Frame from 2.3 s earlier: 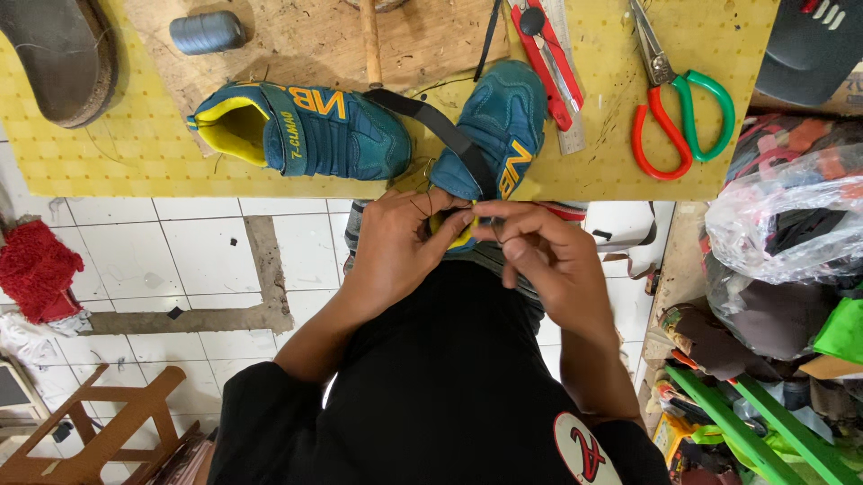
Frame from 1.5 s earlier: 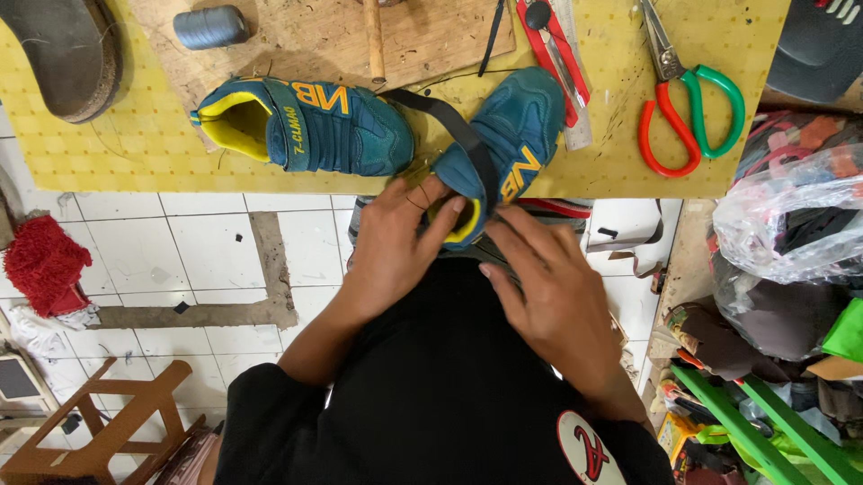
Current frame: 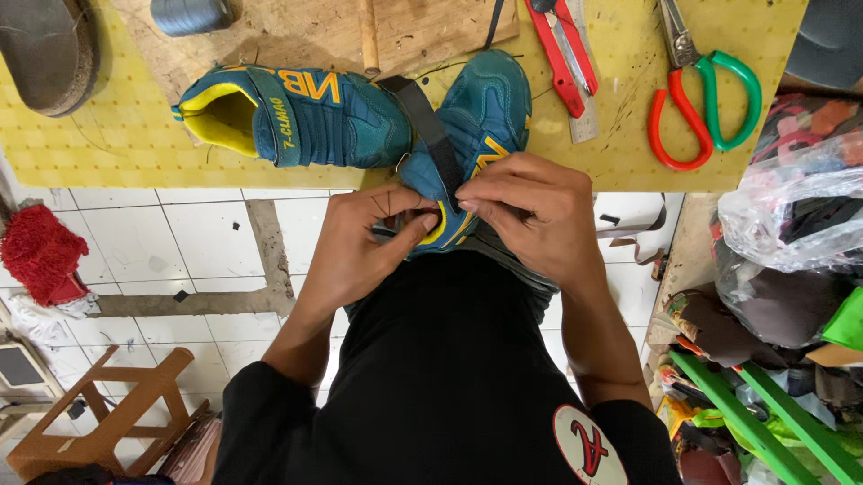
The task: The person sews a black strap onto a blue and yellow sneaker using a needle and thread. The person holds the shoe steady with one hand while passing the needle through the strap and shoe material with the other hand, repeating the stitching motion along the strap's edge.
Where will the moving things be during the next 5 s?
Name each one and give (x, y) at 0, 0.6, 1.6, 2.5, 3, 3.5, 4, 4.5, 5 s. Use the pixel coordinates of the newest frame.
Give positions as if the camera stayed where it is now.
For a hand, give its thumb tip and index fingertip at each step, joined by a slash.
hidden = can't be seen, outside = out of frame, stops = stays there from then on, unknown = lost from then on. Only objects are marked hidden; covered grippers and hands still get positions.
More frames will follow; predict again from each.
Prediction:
blue and yellow sneaker with black strap: (469, 145) (465, 146) (468, 155) (473, 151) (475, 150) (478, 150) (488, 150) (494, 151) (496, 146)
wooden-handled stitching needle: hidden hidden (530, 210) (479, 235) (481, 236) (481, 235) (496, 243) (508, 249) (529, 234)
black sewing thread: (386, 202) (379, 191) (368, 190) (382, 192) (384, 193) (390, 193) (402, 208) (427, 219) (425, 211)
left hand: (434, 215)/(441, 210) (423, 212)/(430, 219) (432, 221)/(422, 200) (443, 222)/(434, 204) (445, 223)/(435, 205) (449, 224)/(437, 207) (465, 229)/(453, 214) (473, 227)/(474, 217) (468, 214)/(475, 215)
right hand: (461, 191)/(453, 195) (447, 189)/(442, 196) (496, 201)/(499, 198) (464, 222)/(446, 204) (471, 222)/(449, 201) (473, 224)/(453, 208) (487, 227)/(471, 220) (491, 223)/(489, 229) (504, 211)/(498, 211)

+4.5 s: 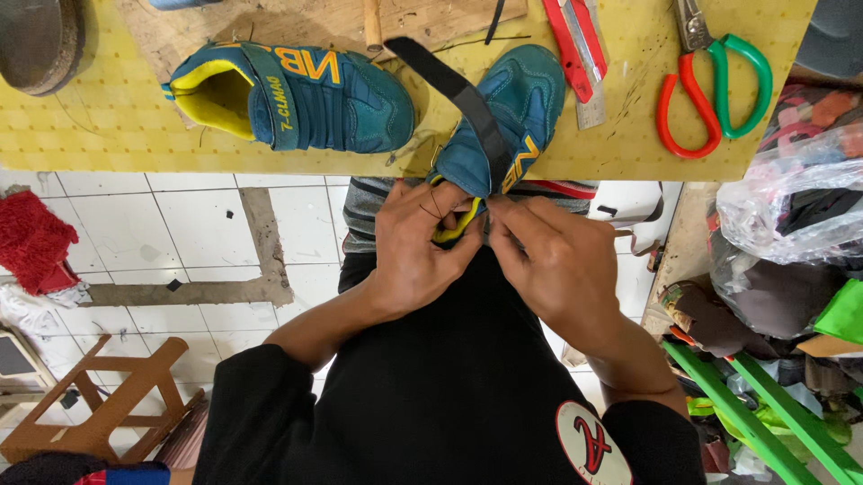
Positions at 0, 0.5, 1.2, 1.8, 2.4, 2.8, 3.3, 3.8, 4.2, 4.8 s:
blue and yellow sneaker with black strap: (499, 135) (502, 129) (494, 126) (482, 124) (472, 127) (479, 130) (484, 130) (472, 129) stops
wooden-handled stitching needle: (512, 236) (535, 221) (497, 197) (524, 208) (556, 220) (530, 230) (553, 222) (577, 214) (516, 210) hidden
black sewing thread: (429, 205) (427, 196) (424, 199) (415, 203) (388, 185) (395, 185) (399, 186) (396, 183) (358, 185) (379, 173)
left hand: (475, 214)/(477, 203) (471, 199)/(479, 200) (471, 197)/(471, 202) (470, 197)/(464, 196) (436, 185)/(437, 191) (445, 190)/(428, 196) (441, 191)/(433, 199) (425, 181)/(421, 204) (364, 181)/(358, 220) (427, 192)/(425, 189)
right hand: (496, 209)/(493, 216) (509, 196)/(503, 197) (503, 192)/(501, 197) (490, 191)/(490, 193) (520, 193)/(509, 210) (480, 219)/(477, 220) (478, 247)/(468, 209) (540, 184)/(531, 169) (463, 183)/(457, 184) (451, 170)/(438, 178)

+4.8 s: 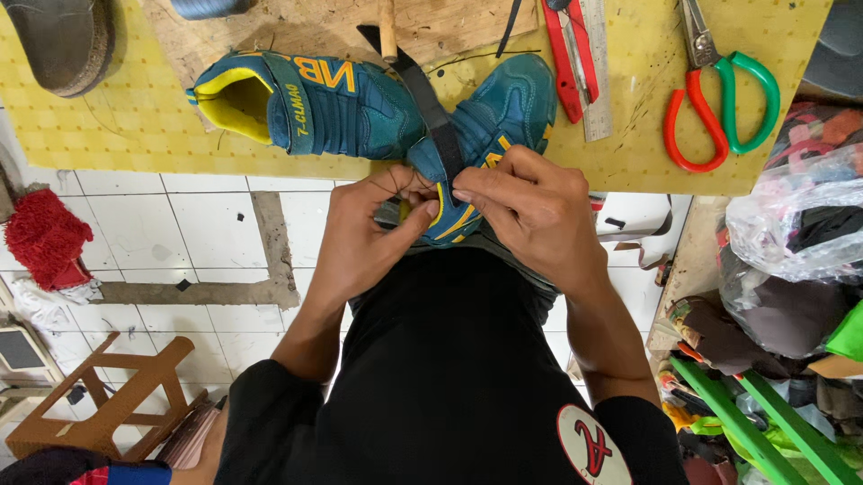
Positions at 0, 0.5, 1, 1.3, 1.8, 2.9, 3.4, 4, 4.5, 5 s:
blue and yellow sneaker with black strap: (483, 143) (481, 142) (479, 141) (479, 142) (476, 147) (479, 145) (480, 146) (493, 148) stops
wooden-handled stitching needle: hidden hidden hidden hidden (603, 213) (487, 234) (486, 235) (472, 214) (509, 246) (507, 242)
black sewing thread: (391, 181) (393, 177) (391, 179) (393, 190) (386, 186) (386, 192) (389, 193) (408, 206) (428, 218) (430, 219)
left hand: (437, 199)/(436, 196) (436, 198)/(430, 209) (444, 202)/(437, 210) (442, 211)/(440, 212) (452, 213)/(431, 199) (459, 214)/(438, 201) (459, 215)/(440, 203) (470, 223)/(450, 215) (478, 219)/(464, 219) (480, 218)/(468, 216)
right hand: (462, 179)/(449, 186) (459, 180)/(447, 185) (457, 180)/(446, 188) (457, 185)/(450, 187) (565, 171)/(560, 211) (470, 212)/(453, 194) (473, 212)/(450, 196) (487, 224)/(471, 218) (483, 218)/(486, 227) (490, 209)/(485, 221)

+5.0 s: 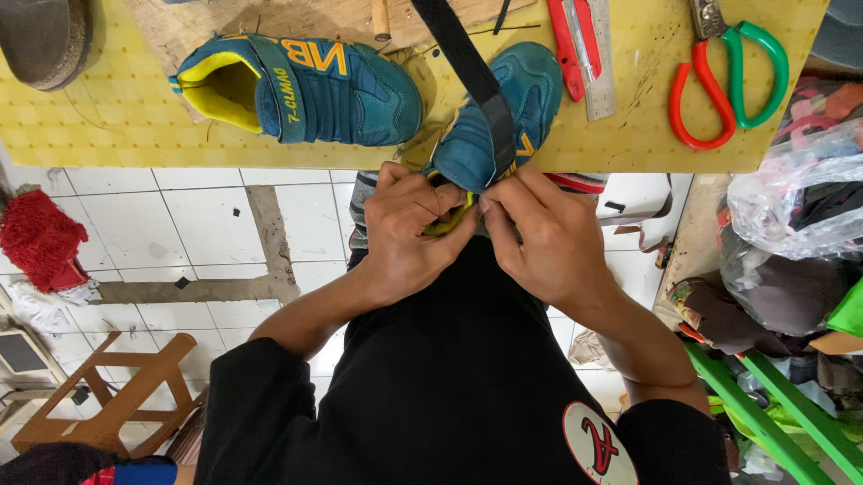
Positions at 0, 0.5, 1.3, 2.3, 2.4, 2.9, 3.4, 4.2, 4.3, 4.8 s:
blue and yellow sneaker with black strap: (496, 129) (502, 112) (487, 107) (481, 110) (477, 111) (486, 115) (481, 120) (479, 110) stops
wooden-handled stitching needle: (510, 226) (532, 209) (490, 182) (526, 198) (532, 195) (517, 226) (515, 211) (513, 184) (511, 182) (509, 176)
black sewing thread: (429, 205) (425, 186) (423, 180) (400, 179) (403, 180) (419, 184) (402, 191) (356, 165) (367, 169) (381, 159)
left hand: (481, 203)/(468, 201) (465, 182)/(455, 190) (465, 178)/(467, 187) (454, 184)/(440, 194) (451, 180)/(430, 200) (452, 179)/(450, 178) (444, 182)/(405, 213) (381, 181)/(406, 192) (415, 173)/(427, 166) (434, 171)/(429, 180)
right hand: (491, 192)/(486, 206) (505, 174)/(501, 184) (492, 172)/(490, 176) (500, 199)/(500, 205) (503, 186)/(502, 193) (499, 233)/(495, 193) (526, 214)/(556, 139) (461, 156)/(459, 153) (458, 152)/(458, 152) (452, 148)/(452, 143)

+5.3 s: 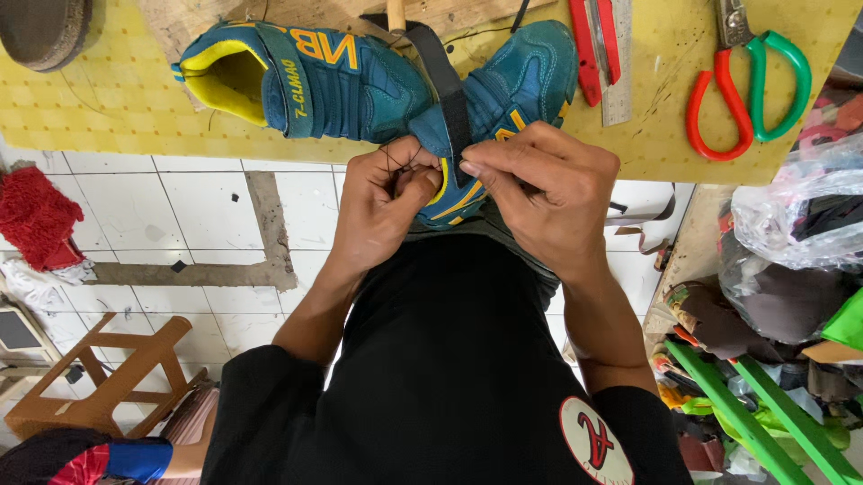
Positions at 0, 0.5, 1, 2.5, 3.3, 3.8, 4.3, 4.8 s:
blue and yellow sneaker with black strap: (494, 116) (495, 130) (495, 130) (503, 133) (504, 135) (505, 135) (498, 121) (503, 121)
wooden-handled stitching needle: (571, 186) (621, 189) hidden (511, 211) (508, 216) (508, 218) (514, 223) (525, 230)
black sewing thread: (394, 159) (381, 165) (385, 160) (394, 167) (397, 166) (399, 170) (414, 187) (418, 194)
left hand: (435, 172)/(439, 181) (453, 197)/(438, 180) (452, 197)/(434, 165) (456, 202)/(441, 178) (458, 202)/(444, 181) (462, 204)/(445, 183) (469, 200)/(457, 193) (477, 198)/(468, 197)
right hand: (464, 158)/(468, 147) (571, 155)/(568, 163) (582, 195)/(559, 157) (489, 186)/(482, 171) (483, 190)/(474, 175) (485, 192)/(475, 177) (493, 195)/(483, 179) (500, 195)/(489, 184)

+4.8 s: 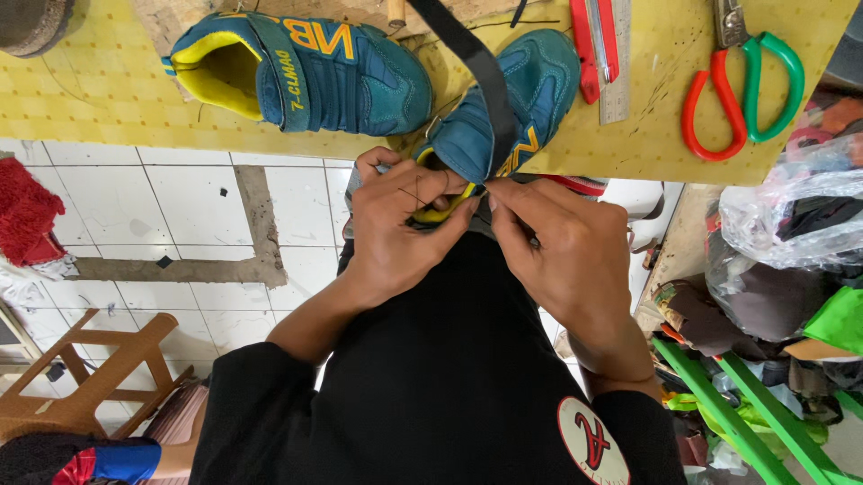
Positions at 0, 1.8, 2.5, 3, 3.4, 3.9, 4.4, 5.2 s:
wooden-handled stitching needle: (523, 229) (556, 199) (506, 183) (496, 182) (501, 185) (529, 192) (558, 200) hidden
black sewing thread: (415, 191) (418, 176) (411, 181) (421, 174) (424, 189) (408, 183) (408, 182) (423, 183)
left hand: (474, 196)/(465, 195) (467, 182)/(467, 173) (449, 197)/(451, 197) (463, 181)/(466, 183) (475, 188)/(482, 173) (463, 183)/(469, 177) (462, 185)/(460, 181) (472, 182)/(463, 179)
right hand: (498, 193)/(488, 182) outside (513, 202)/(506, 182) (499, 191)/(495, 188) (505, 187)/(498, 191) (496, 185)/(491, 188) (522, 187)/(511, 192) (501, 245)/(500, 208)

